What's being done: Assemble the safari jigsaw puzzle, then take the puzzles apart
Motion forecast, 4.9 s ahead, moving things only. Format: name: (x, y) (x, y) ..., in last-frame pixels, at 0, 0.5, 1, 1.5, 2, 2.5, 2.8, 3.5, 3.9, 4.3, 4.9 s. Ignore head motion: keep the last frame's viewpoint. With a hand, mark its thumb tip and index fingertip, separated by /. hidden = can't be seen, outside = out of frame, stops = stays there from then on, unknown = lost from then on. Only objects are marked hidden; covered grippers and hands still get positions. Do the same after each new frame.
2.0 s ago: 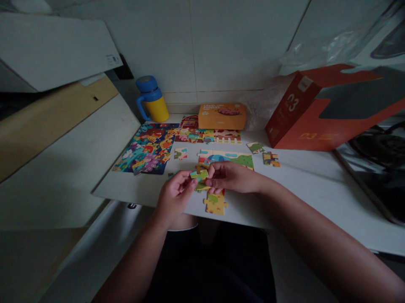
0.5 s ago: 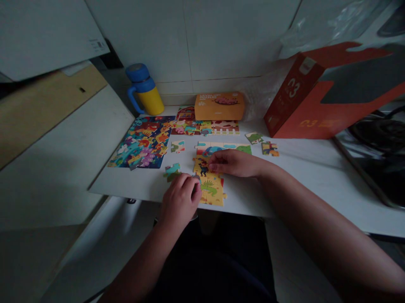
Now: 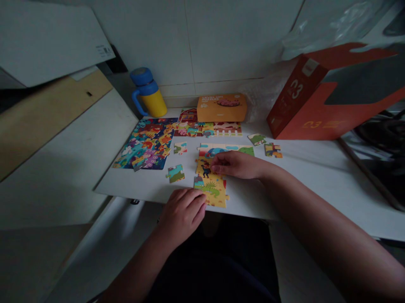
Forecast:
teal and green bush puzzle piece: (175, 173) (175, 173) (174, 175) (174, 189) (183, 192) stops
white puzzle piece with treetop: (180, 148) (180, 148) (180, 148) (180, 148) (180, 148) (180, 148) (180, 148) (180, 149) (188, 146) stops
left hand: (202, 205)/(209, 200) (179, 202)/(183, 202) (175, 181)/(177, 171) (175, 197)/(177, 187) (182, 201)/(188, 191) (184, 203)/(191, 198) (164, 180)/(169, 175) (182, 155)/(183, 144) (191, 154)/(193, 144) (195, 152)/(196, 142) (197, 151)/(198, 151)

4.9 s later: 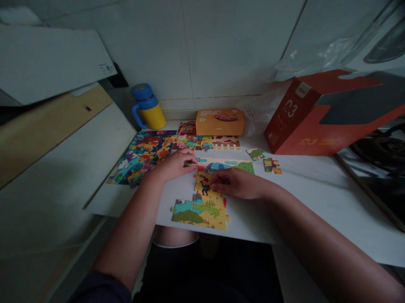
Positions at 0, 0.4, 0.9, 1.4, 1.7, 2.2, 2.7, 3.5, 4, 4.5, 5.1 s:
teal corner puzzle piece with red leaves: (190, 144) (190, 144) (190, 144) (190, 144) (190, 144) (189, 147) (182, 147) (164, 210) stops
left hand: (196, 166)/(197, 166) (196, 168)/(198, 167) (197, 167)/(196, 167) (189, 153)/(192, 147) (187, 152)/(191, 149) (186, 153)/(189, 148) (183, 153)/(179, 145) (158, 218)/(169, 211) (161, 223)/(172, 220) (199, 165)/(202, 161) (207, 150)/(207, 141)

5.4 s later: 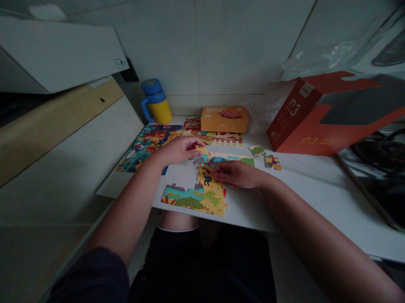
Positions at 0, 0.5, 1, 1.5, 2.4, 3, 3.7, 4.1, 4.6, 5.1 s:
hippo head puzzle piece: (200, 156) (185, 183) (187, 183) stops
hippo body puzzle piece: (141, 168) (141, 168) (141, 168) (141, 168) (141, 168) (138, 168) (163, 175) (174, 179) stops
left hand: (201, 153)/(204, 149) (189, 177)/(192, 173) (191, 176)/(196, 172) (192, 177)/(196, 172) (192, 186)/(196, 184) (143, 171)/(141, 163) (166, 174)/(166, 168) (177, 176)/(180, 170) (174, 176)/(180, 169) (179, 180)/(182, 171)

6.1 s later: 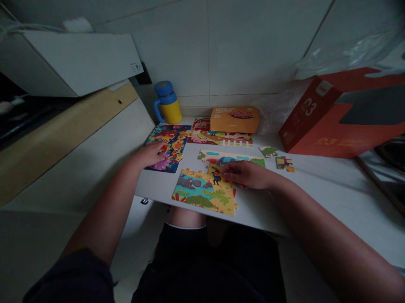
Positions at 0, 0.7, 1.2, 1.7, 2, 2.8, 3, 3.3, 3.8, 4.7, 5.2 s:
red lion mane puzzle piece: (163, 149) (161, 143) (224, 174) (241, 184) (241, 186) stops
yellow edge puzzle piece with plants: hidden hidden hidden hidden hidden hidden hidden hidden hidden (178, 161) (227, 190)
right hand: (222, 176)/(226, 179) (222, 176)/(225, 178) (227, 176)/(228, 175) (241, 180)/(242, 176) (246, 183)/(245, 178) (243, 184)/(245, 181) (243, 185)/(244, 186) (245, 186)/(245, 184) (245, 186)/(245, 187) (255, 182)/(254, 186) (236, 202)/(236, 197)

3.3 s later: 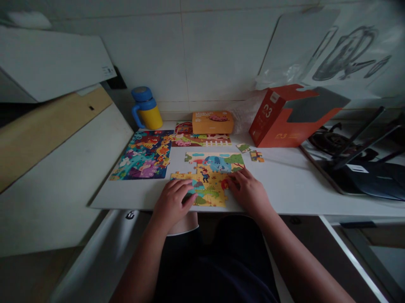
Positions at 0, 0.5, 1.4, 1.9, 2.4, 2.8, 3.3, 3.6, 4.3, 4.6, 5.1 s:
yellow edge puzzle piece with plants: hidden hidden (165, 166) (216, 183) (240, 188) (245, 184) (239, 181) stops
left hand: (194, 195)/(195, 190) (177, 178)/(180, 176) (167, 160)/(159, 160) (216, 186)/(207, 184) (217, 201)/(219, 198) (216, 204)/(220, 198) (215, 204)/(220, 197) (215, 204)/(221, 198) (212, 199)/(216, 196) (167, 156)/(165, 155) (165, 153)/(156, 151)
right hand: (230, 179)/(230, 178) (231, 179)/(230, 181) (238, 174)/(238, 178) (226, 193)/(225, 190) (246, 186)/(246, 182) (250, 177)/(249, 178) (246, 176)/(245, 176) stops

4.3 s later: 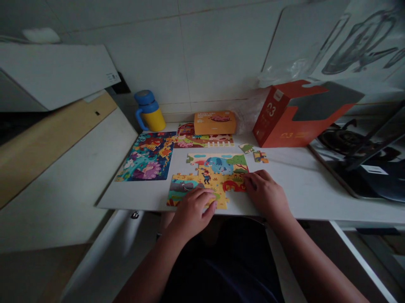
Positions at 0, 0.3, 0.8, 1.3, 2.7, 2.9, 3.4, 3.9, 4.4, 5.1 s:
orange and yellow corner puzzle piece: hidden (164, 152) (163, 151) (201, 171) (262, 201) (260, 200) (258, 199) (256, 202) (251, 200) (250, 199)
orange and yellow lion body puzzle piece: hidden hidden hidden hidden hidden (183, 162) (228, 194) (239, 201) stops
left hand: (213, 201)/(217, 198) (169, 158)/(167, 156) (167, 154)/(159, 152) (205, 177)/(196, 164) unknown
right hand: (247, 179)/(244, 178) (246, 179)/(244, 178) (247, 179)/(245, 179) (248, 181)/(245, 180) (266, 197)/(263, 195) (264, 196)/(262, 194) (263, 197)/(261, 195) (257, 199)/(255, 197) (253, 195)/(250, 193) (254, 194)/(250, 192)

